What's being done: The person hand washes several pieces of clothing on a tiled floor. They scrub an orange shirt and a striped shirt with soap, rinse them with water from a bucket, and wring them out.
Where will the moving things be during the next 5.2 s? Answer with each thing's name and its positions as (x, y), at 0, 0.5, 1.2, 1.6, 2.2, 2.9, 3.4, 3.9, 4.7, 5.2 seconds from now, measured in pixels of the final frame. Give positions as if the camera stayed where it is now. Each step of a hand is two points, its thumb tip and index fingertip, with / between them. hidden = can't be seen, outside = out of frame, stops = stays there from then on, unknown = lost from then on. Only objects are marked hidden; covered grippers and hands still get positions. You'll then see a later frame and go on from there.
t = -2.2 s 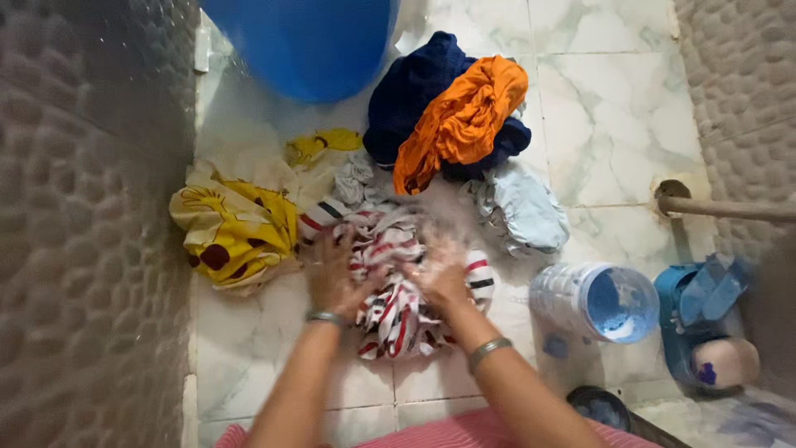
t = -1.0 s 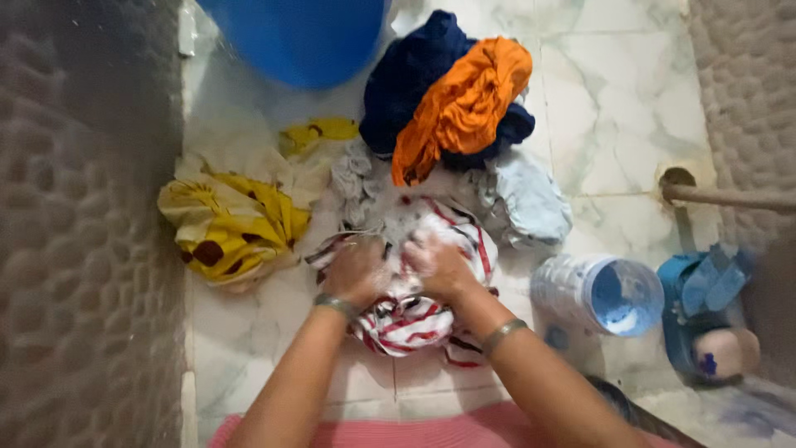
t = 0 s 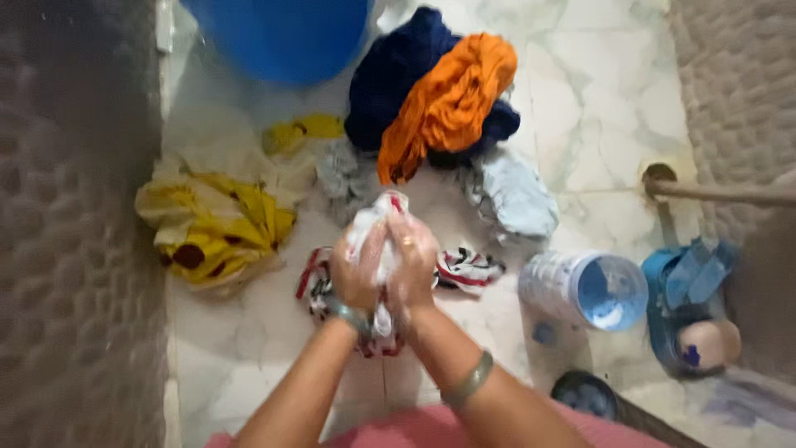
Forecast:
white shirt with red and black stripes: (382, 268) (378, 287) (387, 275) (397, 314) (389, 283) (392, 292) (379, 290) (388, 270) (380, 293) (377, 274)
left hand: (382, 249)/(371, 228) (387, 250)/(365, 213) (382, 263)/(383, 244) (378, 285)/(355, 267) (386, 266)/(372, 247) (371, 266)/(357, 245) (377, 266)/(367, 242) (379, 244)/(377, 234) (383, 258)/(372, 245) (380, 240)/(369, 223)
right hand: (401, 234)/(392, 229) (408, 245)/(417, 221) (396, 263)/(400, 243) (419, 275)/(424, 255) (389, 275)/(392, 251) (398, 274)/(406, 244) (376, 264)/(383, 255) (419, 242)/(401, 244) (370, 274)/(378, 267) (397, 246)/(395, 224)

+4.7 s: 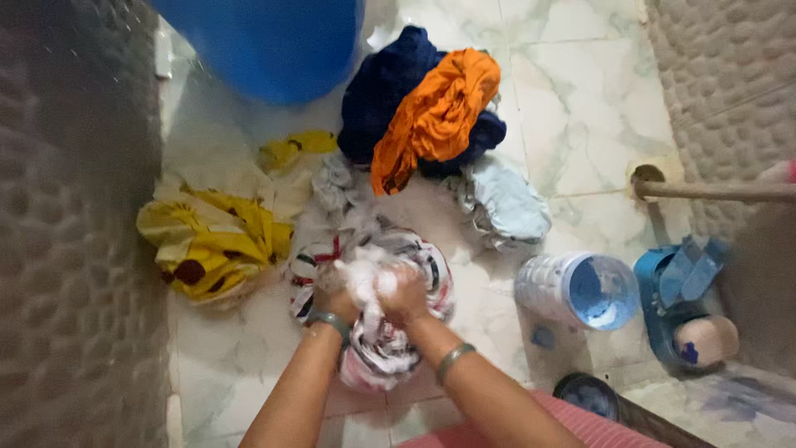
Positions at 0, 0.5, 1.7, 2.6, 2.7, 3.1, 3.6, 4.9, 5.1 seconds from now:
white shirt with red and black stripes: (373, 299) (369, 279) (377, 308) (383, 281) (376, 302) (372, 280) (372, 302) (379, 337) (370, 341)
left hand: (375, 264)/(364, 253) (370, 247)/(359, 231) (387, 256)/(373, 235) (387, 277)/(364, 252) (387, 299)/(366, 271) (369, 242)/(353, 218) (337, 283)/(311, 256) (359, 277)/(335, 268) (316, 302)/(273, 283)
right hand: (362, 280)/(370, 273) (386, 251)/(385, 231) (393, 244)/(382, 234) (402, 292)/(377, 271) (400, 297)/(386, 281) (390, 261)/(381, 249) (403, 284)/(425, 245) (390, 275)/(393, 270) (456, 209)/(445, 213)

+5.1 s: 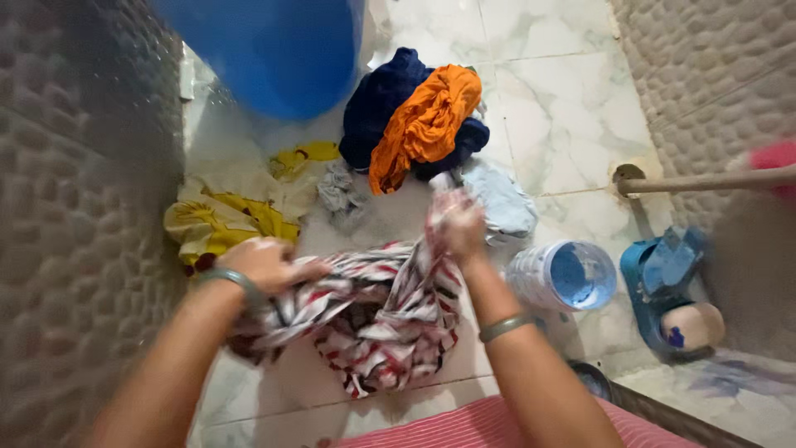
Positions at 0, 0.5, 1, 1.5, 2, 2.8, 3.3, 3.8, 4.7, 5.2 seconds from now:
white shirt with red and black stripes: (373, 311) (311, 332) (291, 351) (291, 351) (293, 349) (307, 336) (223, 348) (227, 371) stops
left hand: (324, 275)/(286, 264) (357, 335)/(328, 286) (349, 365)/(310, 319) (344, 373)/(310, 327) (337, 366)/(312, 324) (319, 297)/(266, 290) (222, 326)/(187, 294) (220, 360)/(192, 316) outside outside
right hand: (447, 194)/(438, 199) (369, 318)/(392, 290) (355, 275)/(370, 270) (327, 331)/(332, 325) (347, 322)/(347, 322) (326, 344)/(339, 299) (249, 396)/(233, 368) (531, 431)/(507, 342) outside/(725, 434) (556, 424)/(569, 387)

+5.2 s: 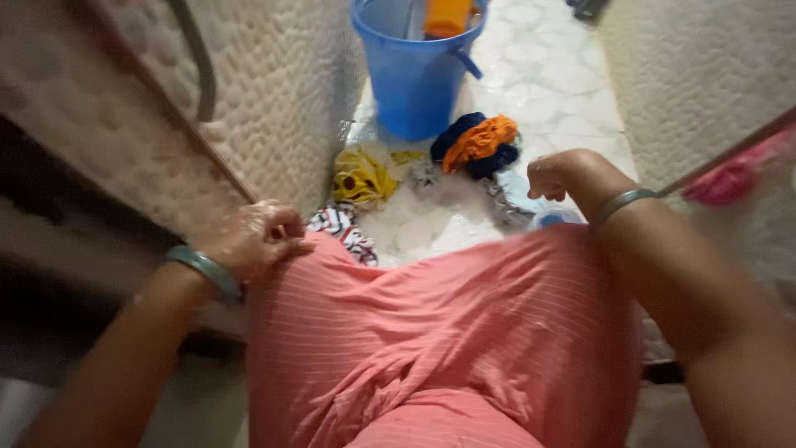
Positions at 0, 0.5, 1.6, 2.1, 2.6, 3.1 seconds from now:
yellow and cream printed garment: (362, 178) (362, 178) (351, 177) (420, 114) (446, 217) (458, 221)
left hand: (309, 248)/(290, 238) (301, 167)/(296, 154) (371, 188)/(363, 179) (403, 58)/(415, 63) (408, 160)/(413, 150) (435, 247)/(443, 245)
right hand: (523, 189)/(533, 187) (414, 180)/(417, 174) (428, 221)/(430, 223) (413, 165)/(429, 139) (506, 231)/(506, 222) (531, 284)/(533, 279)

